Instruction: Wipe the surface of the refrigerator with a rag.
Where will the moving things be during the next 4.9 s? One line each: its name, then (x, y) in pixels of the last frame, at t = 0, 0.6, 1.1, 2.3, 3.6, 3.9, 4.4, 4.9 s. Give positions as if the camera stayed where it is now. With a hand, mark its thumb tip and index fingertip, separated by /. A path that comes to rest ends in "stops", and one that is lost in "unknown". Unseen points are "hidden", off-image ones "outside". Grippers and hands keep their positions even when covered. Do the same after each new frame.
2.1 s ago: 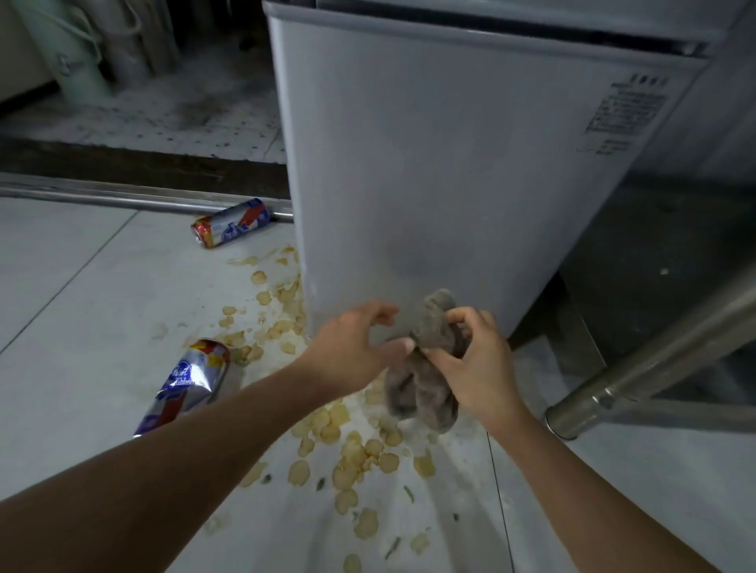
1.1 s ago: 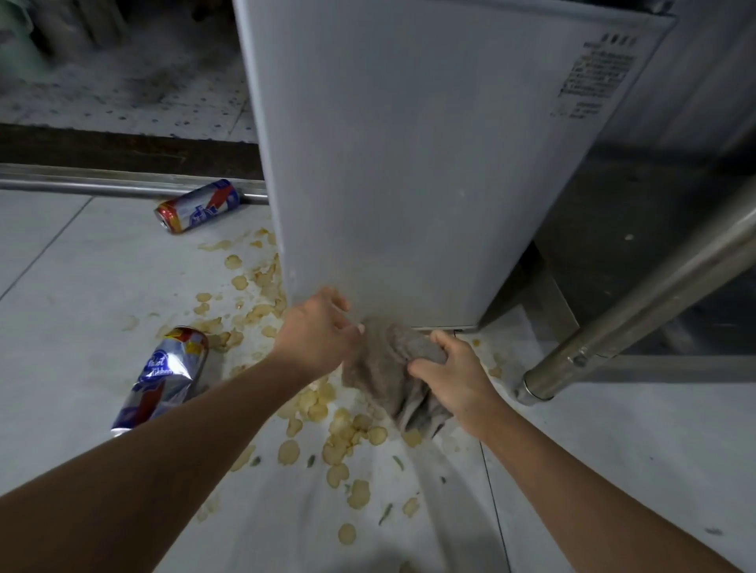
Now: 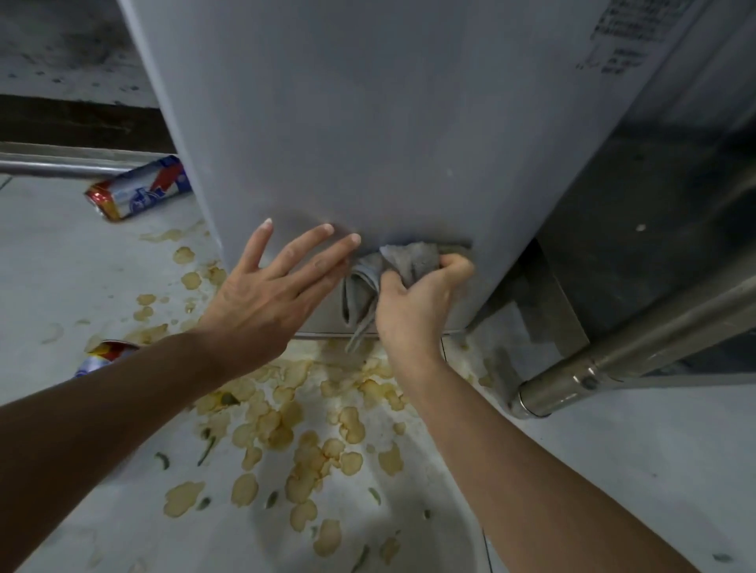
gray-brown rag: (390, 274) (357, 290) (310, 294) (268, 320) (306, 326) (321, 330) (357, 333) (453, 335)
left hand: (291, 290)/(344, 248) (237, 305)/(279, 264) (198, 320)/(245, 263) (187, 311)/(197, 235) (207, 327)/(211, 269) (225, 332)/(229, 274) (236, 336)/(235, 278) (269, 349)/(280, 300)
right hand: (395, 277)/(432, 262) (362, 293)/(396, 279) (311, 290)/(349, 289) (269, 314)/(294, 301) (301, 361)/(277, 345) (310, 364)/(286, 342) (346, 369)/(327, 353) (435, 364)/(423, 350)

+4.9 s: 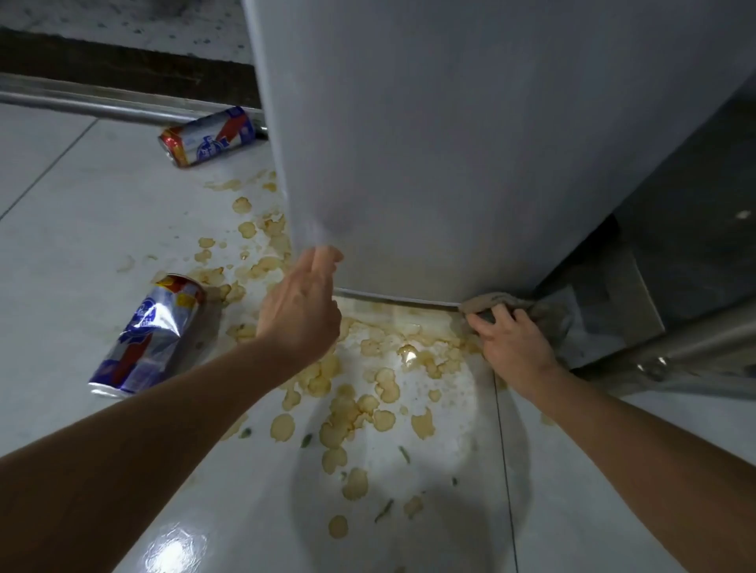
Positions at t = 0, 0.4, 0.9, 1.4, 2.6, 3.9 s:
gray-brown rag: (506, 312) (463, 302) (558, 314) (514, 312) (722, 100) hidden
left hand: (322, 296)/(337, 250) (396, 290)/(440, 267) (429, 278)/(466, 253) (485, 249)/(526, 231) outside unknown
right hand: (482, 339)/(470, 324) (443, 324)/(431, 310) (532, 331)/(526, 313) (514, 313)/(539, 284) (720, 66)/outside unknown

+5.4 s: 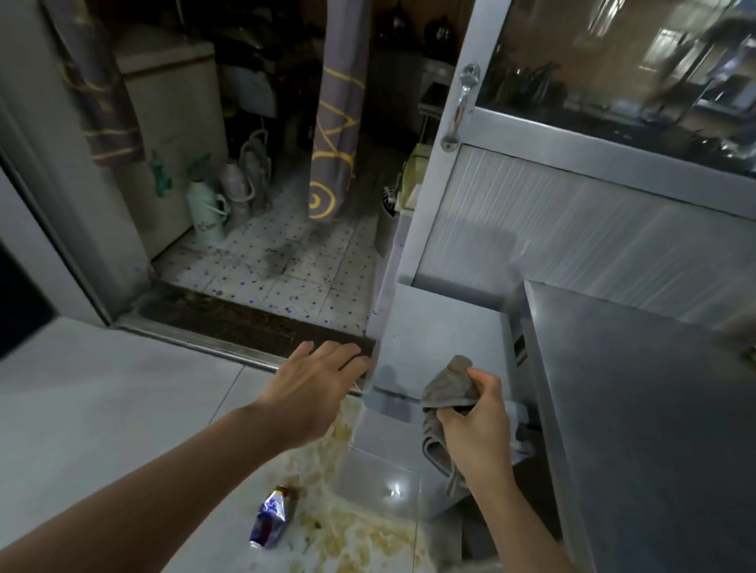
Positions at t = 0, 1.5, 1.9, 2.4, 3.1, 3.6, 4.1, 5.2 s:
gray-brown rag: (446, 408) (343, 283) (326, 294) (346, 353) (364, 379) (363, 394) (366, 378) (383, 319)
left hand: (339, 390)/(370, 351) (308, 237)/(338, 230) (330, 258)/(357, 259) (358, 299)/(383, 297) (377, 337)/(397, 329) (378, 330)/(395, 322) (390, 315)/(399, 304) (386, 303)/(392, 287)
right hand: (431, 395)/(461, 365) (342, 280)/(371, 275) (319, 296)/(346, 291) (331, 359)/(360, 351) (369, 371)/(378, 371) (363, 396)/(369, 379) (361, 382)/(371, 361) (380, 325)/(385, 305)

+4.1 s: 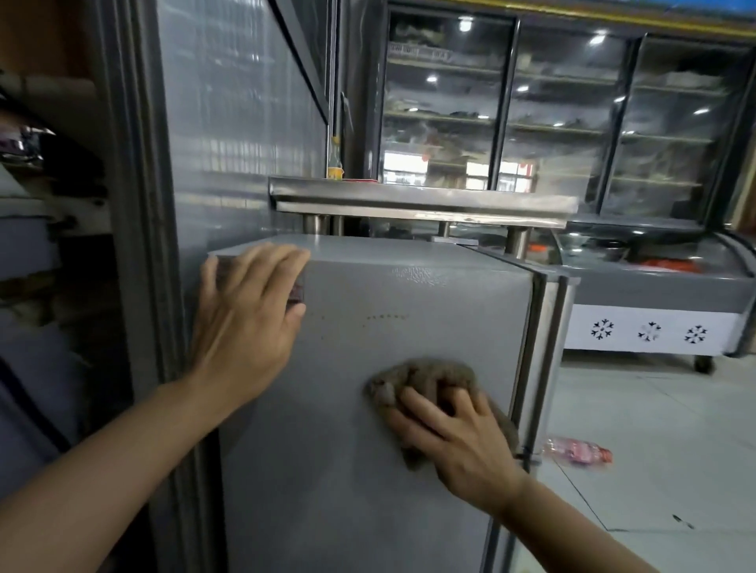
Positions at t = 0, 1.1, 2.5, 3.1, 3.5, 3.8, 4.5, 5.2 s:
gray-brown rag: (431, 399) (305, 320) (322, 329) (383, 367) (445, 370) (459, 472) (480, 508) (421, 523)
left hand: (295, 306)/(296, 255) (204, 349)/(210, 272) (229, 440)/(219, 368) (288, 452)/(299, 372) (319, 465)/(346, 383) (342, 474)/(356, 393) (343, 547)/(379, 464) (303, 557)/(327, 469)
right hand: (424, 433)/(386, 392) (294, 356)/(257, 309) (304, 356)/(280, 316) (369, 394)/(351, 359) (440, 385)/(418, 354) (449, 499)/(429, 460) (465, 538)/(464, 492) (432, 543)/(392, 516)

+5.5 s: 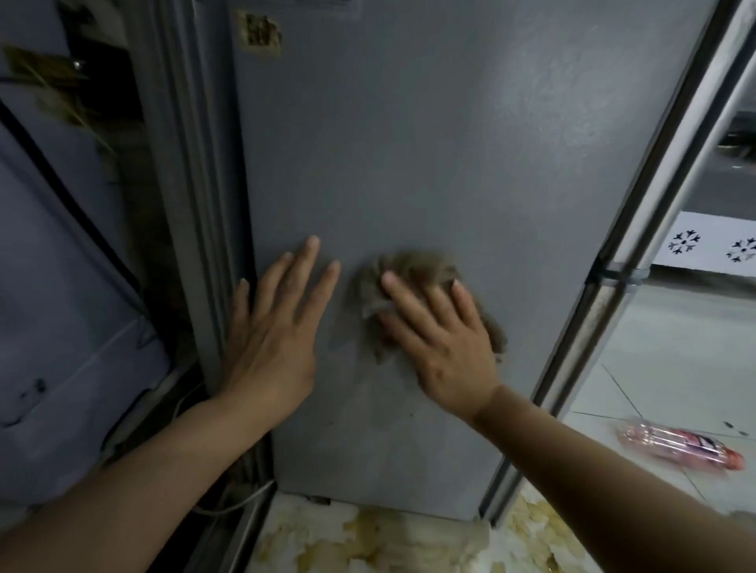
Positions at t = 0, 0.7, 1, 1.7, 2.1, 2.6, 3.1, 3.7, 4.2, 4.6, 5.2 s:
gray-brown rag: (419, 301) (349, 332) (324, 257) (306, 357) (323, 345) (387, 419) (438, 435) (491, 436) (497, 437) (484, 441) (418, 416)
left hand: (299, 345)/(330, 257) (258, 370)/(271, 288) (222, 379)/(227, 299) (192, 425)/(201, 352) (229, 441)/(249, 368) (277, 441)/(294, 357) (324, 440)/(344, 364) (373, 428)/(410, 370) (384, 454)/(421, 407) (346, 479)/(391, 420) (295, 463)/(326, 401)
right hand: (408, 333)/(380, 295) (357, 365)/(327, 343) (311, 292)/(288, 254) (299, 392)/(290, 374) (323, 363)/(295, 343) (393, 443)/(376, 430) (435, 464)/(410, 451) (491, 465)/(473, 452) (496, 453)/(485, 448) (482, 459)/(469, 444) (430, 433)/(408, 417)

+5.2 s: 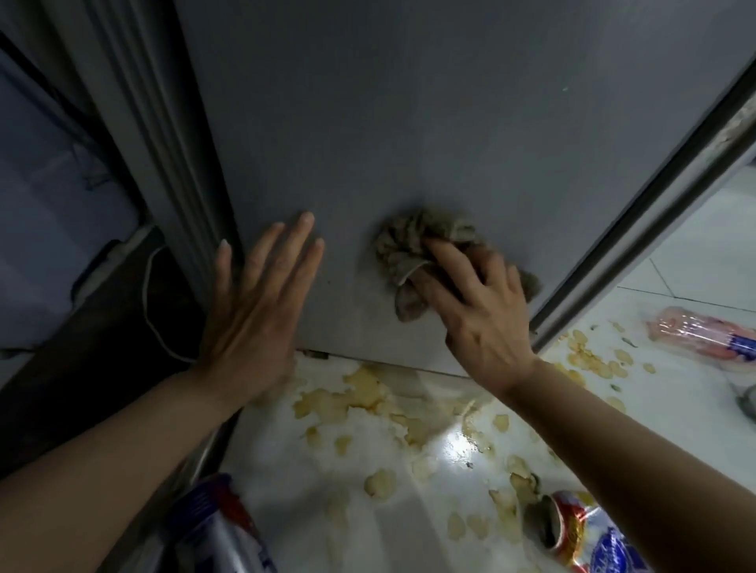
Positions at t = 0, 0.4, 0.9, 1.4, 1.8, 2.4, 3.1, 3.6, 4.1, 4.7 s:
gray-brown rag: (437, 258) (372, 316) (332, 317) (293, 304) (282, 299) (368, 353) (430, 355) (416, 349) (368, 366) hidden
left hand: (280, 311)/(314, 237) (258, 309)/(283, 237) (212, 321)/(244, 256) (187, 355)/(204, 281) (194, 364)/(203, 300) (228, 374)/(246, 306) (252, 364)/(282, 297) (275, 350)/(324, 297) (293, 349)/(327, 297) (310, 355)/(364, 312)
right hand: (452, 276)/(423, 260) (373, 340)/(352, 325) (329, 344)/(312, 334) (284, 327)/(281, 318) (268, 321)/(264, 313) (393, 391)/(366, 377) (458, 389)/(423, 374) (446, 380)/(408, 366) (381, 392)/(335, 373) unknown

